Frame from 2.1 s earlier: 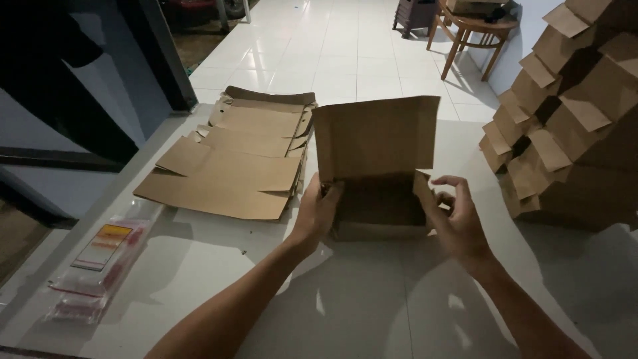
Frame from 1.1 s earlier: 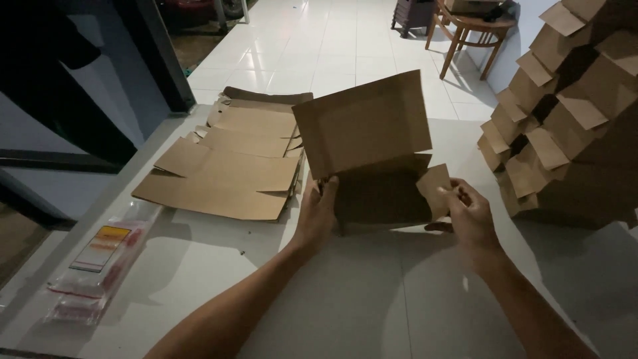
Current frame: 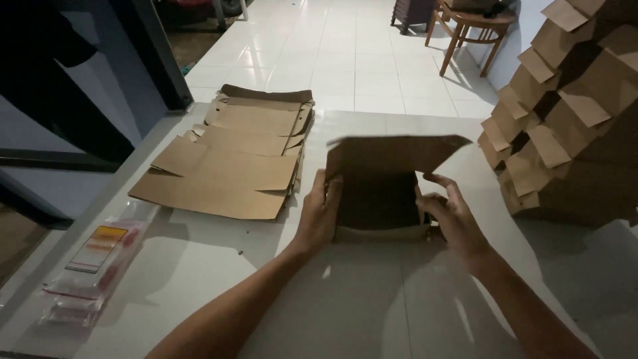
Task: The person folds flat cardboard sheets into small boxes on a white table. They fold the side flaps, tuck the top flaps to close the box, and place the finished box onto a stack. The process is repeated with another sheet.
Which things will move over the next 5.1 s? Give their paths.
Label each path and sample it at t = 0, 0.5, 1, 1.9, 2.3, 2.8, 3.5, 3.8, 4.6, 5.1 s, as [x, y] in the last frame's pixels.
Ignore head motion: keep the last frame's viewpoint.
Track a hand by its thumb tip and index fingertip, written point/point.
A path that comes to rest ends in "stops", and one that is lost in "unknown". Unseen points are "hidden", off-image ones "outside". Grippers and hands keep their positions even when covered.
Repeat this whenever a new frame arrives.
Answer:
brown cardboard box: [379, 194] [377, 192] [379, 202] [382, 205] [384, 202] [388, 197] [393, 191] [392, 189] [382, 189] [378, 188]
left hand: [339, 177]/[345, 179] [342, 175]/[341, 176] [323, 184]/[334, 164] [350, 192]/[346, 157] [335, 166]/[355, 165] [346, 180]/[335, 159] [352, 195]/[343, 170] [349, 191]/[345, 177] [344, 195]/[345, 165] [381, 229]/[358, 163]
right hand: [419, 196]/[428, 180] [423, 202]/[431, 173] [432, 194]/[422, 180] [410, 210]/[420, 180] [422, 201]/[420, 178] [429, 196]/[419, 177] [428, 188]/[420, 171] [427, 187]/[421, 171] [414, 201]/[402, 182] [412, 218]/[398, 186]

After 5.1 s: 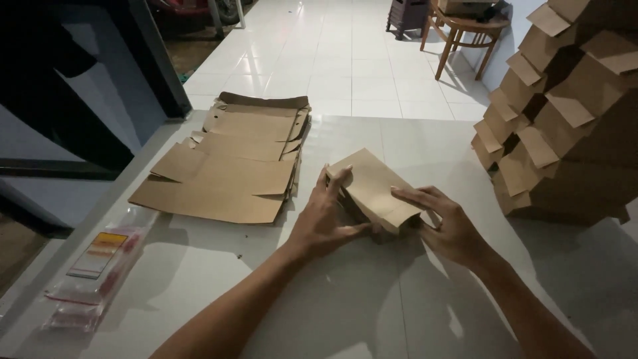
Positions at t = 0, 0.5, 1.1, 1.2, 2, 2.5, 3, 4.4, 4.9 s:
left hand: [376, 232]/[352, 167] [376, 234]/[350, 168] [382, 238]/[361, 177] [381, 238]/[361, 177] [383, 235]/[363, 180] [378, 230]/[359, 174] [352, 199]/[351, 176] [356, 197]/[365, 179] [355, 201]/[375, 185]
right hand: [407, 221]/[393, 190] [402, 223]/[392, 189] [399, 219]/[392, 190] [398, 229]/[393, 191] [404, 226]/[391, 187] [394, 217]/[390, 179] [413, 199]/[409, 178] [403, 200]/[396, 176] [401, 199]/[396, 181]

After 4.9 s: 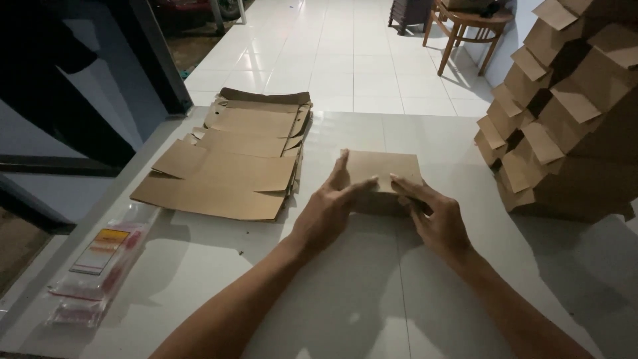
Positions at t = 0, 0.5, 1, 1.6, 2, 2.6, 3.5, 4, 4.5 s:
left hand: [355, 197]/[375, 181] [366, 199]/[377, 186] [366, 197]/[375, 188] [349, 192]/[362, 165] [356, 198]/[362, 183] [367, 197]/[363, 168] [364, 195]/[359, 168] [361, 199]/[361, 170] [369, 210]/[353, 158]
right hand: [402, 195]/[396, 177] [402, 201]/[391, 181] [402, 203]/[391, 184] [410, 185]/[411, 160] [410, 210]/[403, 185] [404, 198]/[405, 166] [414, 191]/[420, 186] [417, 191]/[413, 201] [424, 188]/[426, 163]

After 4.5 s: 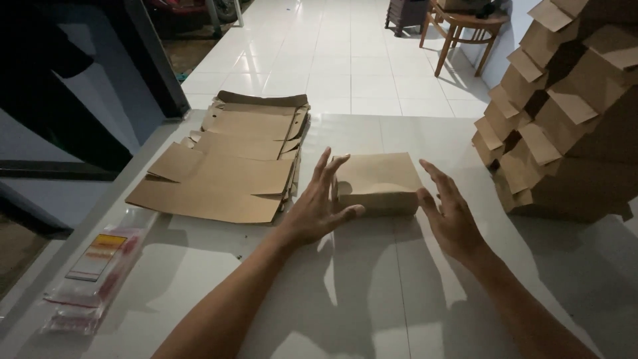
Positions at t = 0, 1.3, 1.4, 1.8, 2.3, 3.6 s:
left hand: [366, 212]/[349, 160] [361, 209]/[363, 177] [363, 209]/[363, 177] [361, 205]/[361, 173] [351, 198]/[334, 152] [353, 211]/[346, 159]
right hand: [420, 189]/[422, 165] [414, 201]/[400, 178] [415, 200]/[408, 178] [411, 201]/[404, 177] [425, 188]/[425, 159] [397, 224]/[401, 162]

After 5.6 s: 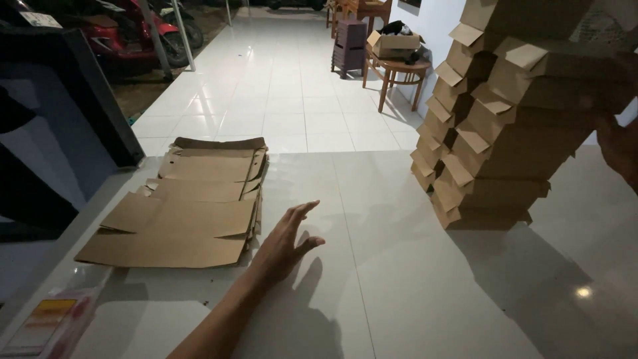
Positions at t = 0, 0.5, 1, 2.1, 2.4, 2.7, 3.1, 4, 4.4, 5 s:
flat brown cardboard sheet: [189, 207] [189, 207] [189, 207] [199, 196] [200, 205] [278, 216] [318, 219] [334, 218] [339, 218] [334, 214]
left hand: [325, 239]/[316, 202] [320, 236]/[317, 206] [310, 231]/[313, 221] [249, 206]/[244, 207] [250, 197]/[246, 194] [312, 216]/[313, 207] [332, 256]/[328, 227] [341, 281]/[352, 256] [310, 235]/[306, 210] [352, 282]/[346, 230]

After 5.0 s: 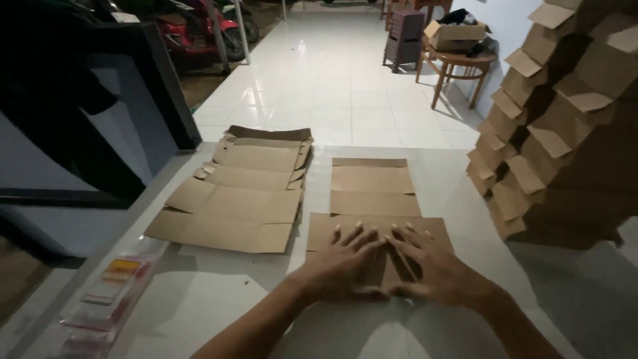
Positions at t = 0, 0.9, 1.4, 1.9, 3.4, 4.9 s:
flat brown cardboard sheet: [377, 221] [374, 209] [375, 211] [377, 208] [378, 221] [373, 220]
left hand: [391, 296]/[388, 238] [362, 237]/[368, 210] [378, 259]/[378, 223] [366, 242]/[355, 212] [342, 239]/[332, 211] [339, 242]/[326, 200]
right hand: [390, 295]/[388, 235] [412, 246]/[414, 212] [375, 264]/[378, 231] [430, 256]/[419, 235] [429, 244]/[438, 216] [382, 268]/[371, 246]

